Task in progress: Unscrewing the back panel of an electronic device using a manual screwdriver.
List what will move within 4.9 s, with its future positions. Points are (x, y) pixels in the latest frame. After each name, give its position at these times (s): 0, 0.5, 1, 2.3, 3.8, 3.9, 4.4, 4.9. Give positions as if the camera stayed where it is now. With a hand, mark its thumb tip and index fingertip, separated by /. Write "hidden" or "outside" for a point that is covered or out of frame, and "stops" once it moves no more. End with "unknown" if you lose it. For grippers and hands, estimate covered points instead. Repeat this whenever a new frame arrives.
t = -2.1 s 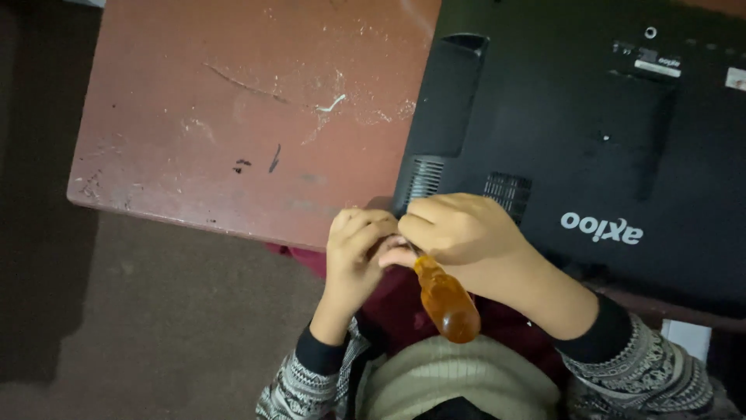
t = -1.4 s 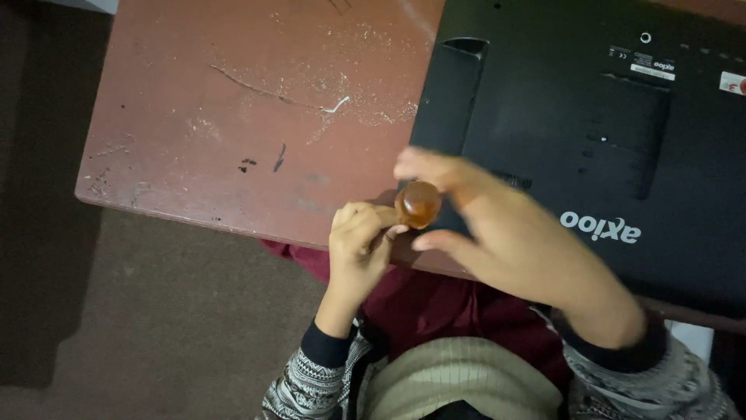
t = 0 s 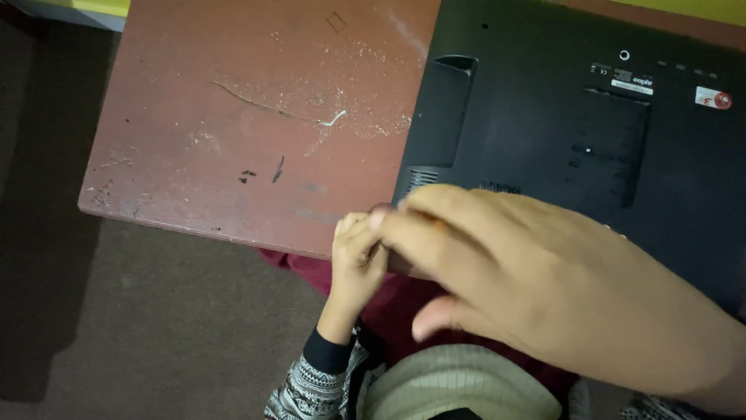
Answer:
orange-handled screwdriver: (434, 225) (405, 260) (277, 218) (333, 182) (558, 254) (562, 252) (714, 262) (622, 251)
black Axioo all-in-one computer: (579, 157) (579, 157) (583, 163) (579, 180) (579, 180) (579, 180) (585, 178) (590, 182)
small black screw: (252, 175) (252, 175) (252, 175) (229, 168) (400, 232) (409, 227) hidden hidden
left hand: (384, 235)/(388, 237) (391, 235)/(401, 238) (351, 240)/(363, 245) (293, 234)/(265, 218) (379, 238)/(394, 232) (399, 231)/(405, 227) (413, 231)/(421, 235) (436, 245)/(432, 251)
right hand: (424, 339)/(380, 227) (434, 275)/(427, 205) (416, 216)/(433, 184) (280, 177)/(275, 180) (467, 241)/(447, 245) (469, 235)/(450, 239) (662, 226)/(632, 212) (539, 246)/(510, 249)

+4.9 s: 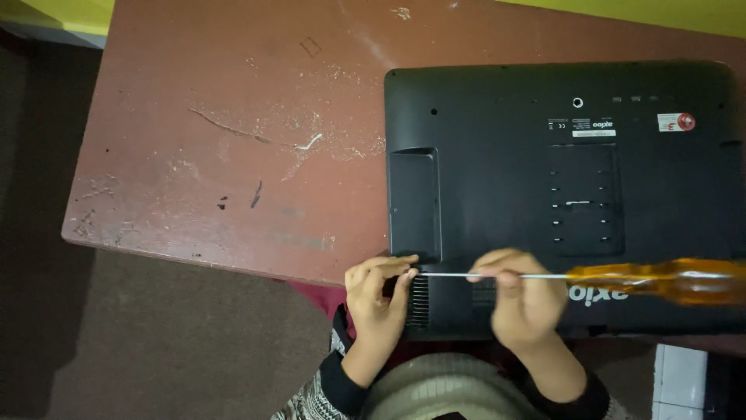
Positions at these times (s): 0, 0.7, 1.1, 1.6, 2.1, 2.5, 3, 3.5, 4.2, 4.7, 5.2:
orange-handled screwdriver: (589, 278) (541, 282) (539, 276) (480, 237) (521, 210) (516, 156) (498, 171) (485, 190) (440, 182) (426, 191) (428, 209)
small black screw: hidden hidden hidden hidden (391, 262) (391, 211) (390, 209) (388, 212) hidden hidden hidden
left hand: (412, 266)/(409, 272) (409, 267)/(408, 274) (407, 269)/(408, 273) (411, 267)/(409, 270) (419, 275)/(370, 244) (418, 273)/(377, 247) (417, 273)/(382, 249) (417, 273)/(383, 249) (416, 272)/(385, 249) (417, 271)/(384, 248) (391, 213)/(393, 207)
right hand: (507, 272)/(483, 272) (461, 277)/(449, 274) (459, 275)/(447, 271) (419, 260)/(420, 264) (448, 234)/(441, 245) (445, 179)/(435, 192) (433, 188)/(426, 195) (426, 204)/(422, 206) (397, 206)/(407, 201) (390, 209)/(402, 210) (388, 212)/(425, 219)

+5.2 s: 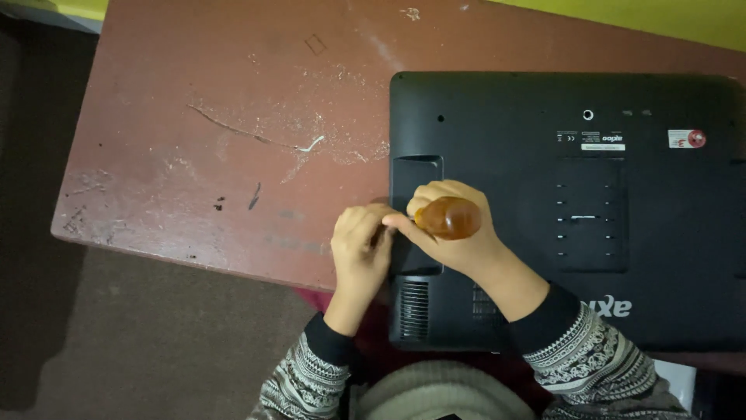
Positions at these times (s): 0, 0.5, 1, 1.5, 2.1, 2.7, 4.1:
orange-handled screwdriver: (434, 218) (436, 180) (447, 206) (406, 171) (439, 200) (416, 215) (431, 192)
left hand: (395, 219)/(398, 214) (369, 214)/(384, 202) (386, 219)/(384, 214) (395, 216)/(403, 213) (403, 220)/(399, 214) (394, 213)/(397, 222) (395, 216)/(406, 220)
right hand: (392, 220)/(430, 228) (402, 209)/(402, 212) (393, 213)/(420, 224) (392, 208)/(396, 207) (394, 210)/(421, 221) (398, 214)/(400, 224) (476, 182)/(428, 195)

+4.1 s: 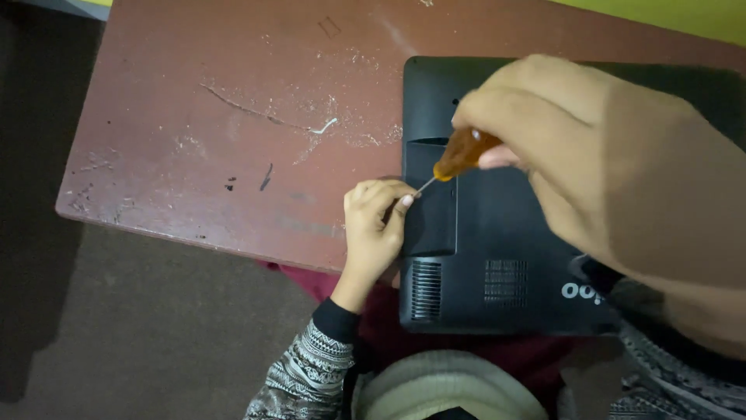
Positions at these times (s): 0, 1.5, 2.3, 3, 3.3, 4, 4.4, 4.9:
orange-handled screwdriver: (451, 163) (678, 218) (650, 158) (349, 154) (332, 153) (404, 142) (442, 145) (433, 149)
black Axioo all-in-one computer: (580, 196) (585, 219) (545, 181) (548, 168) stops
small black screw: (232, 178) (232, 178) (232, 178) (232, 178) (232, 178) (269, 172) (307, 195) (317, 201)
left hand: (408, 194)/(418, 199) (488, 373)/(470, 314) (527, 401)/(534, 366) (471, 357)/(492, 345) (468, 352)/(492, 343) (363, 287)/(379, 291) (313, 201)/(299, 183) (314, 203)/(313, 197)
right hand: (509, 140)/(461, 151) outside outside/(729, 167) (406, 137)/(404, 130) (384, 139)/(384, 131) (476, 119)/(468, 116) (524, 105)/(508, 108) (513, 104)/(500, 108)

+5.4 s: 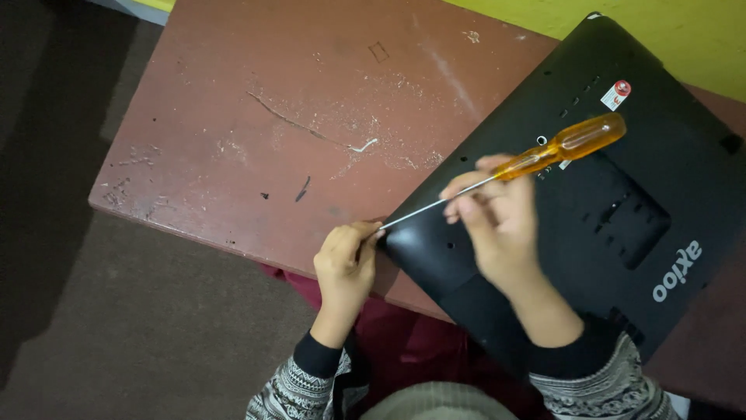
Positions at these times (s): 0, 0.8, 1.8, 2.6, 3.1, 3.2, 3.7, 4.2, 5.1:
orange-handled screwdriver: (501, 174) (543, 198) (484, 246) (467, 249) (400, 255) (404, 250) (402, 260) (435, 231) (414, 234)
small black screw: (379, 229) (388, 223) (387, 245) (385, 241) hidden hidden hidden hidden hidden
left hand: (380, 228)/(382, 228) (304, 254)/(295, 198) (296, 281)/(256, 252) (307, 264)/(269, 241) (376, 241)/(377, 233) (380, 238)/(384, 239) (357, 236)/(378, 216) (363, 239)/(379, 224) (377, 239)/(384, 239)
right hand: (464, 200)/(485, 167) (449, 210)/(451, 209) (416, 236)/(422, 252) (404, 246)/(404, 240) (377, 249)/(387, 247) (378, 244)/(395, 250) (390, 243)/(397, 253) (396, 232)/(389, 232) (386, 242)/(381, 240)

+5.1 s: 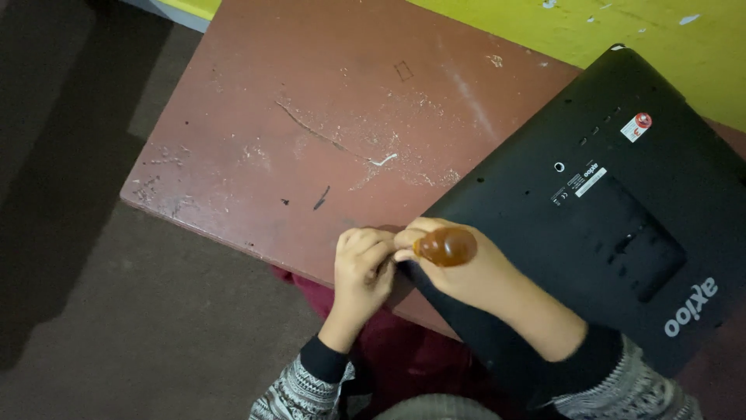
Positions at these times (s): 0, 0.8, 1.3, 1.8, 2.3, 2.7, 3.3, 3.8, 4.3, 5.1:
orange-handled screwdriver: (432, 247) (432, 265) (418, 269) (436, 250) (417, 267) (417, 263) (416, 257) (432, 261) (429, 254) (417, 270)
left hand: (396, 249)/(402, 250) (330, 243)/(332, 220) (397, 265)/(392, 254) (394, 242)/(418, 249) (406, 250)/(407, 253) (392, 254)/(388, 272) (402, 247)/(411, 255) (392, 248)/(414, 256) (406, 243)/(410, 250) (406, 254)/(416, 266)
right hand: (406, 253)/(401, 251) (472, 275)/(438, 279) (440, 279)/(393, 284) (507, 281)/(432, 253) (420, 336)/(413, 204) (404, 286)/(375, 257) (468, 274)/(434, 255) (475, 312)/(426, 271) (505, 285)/(430, 219) (406, 322)/(458, 302)

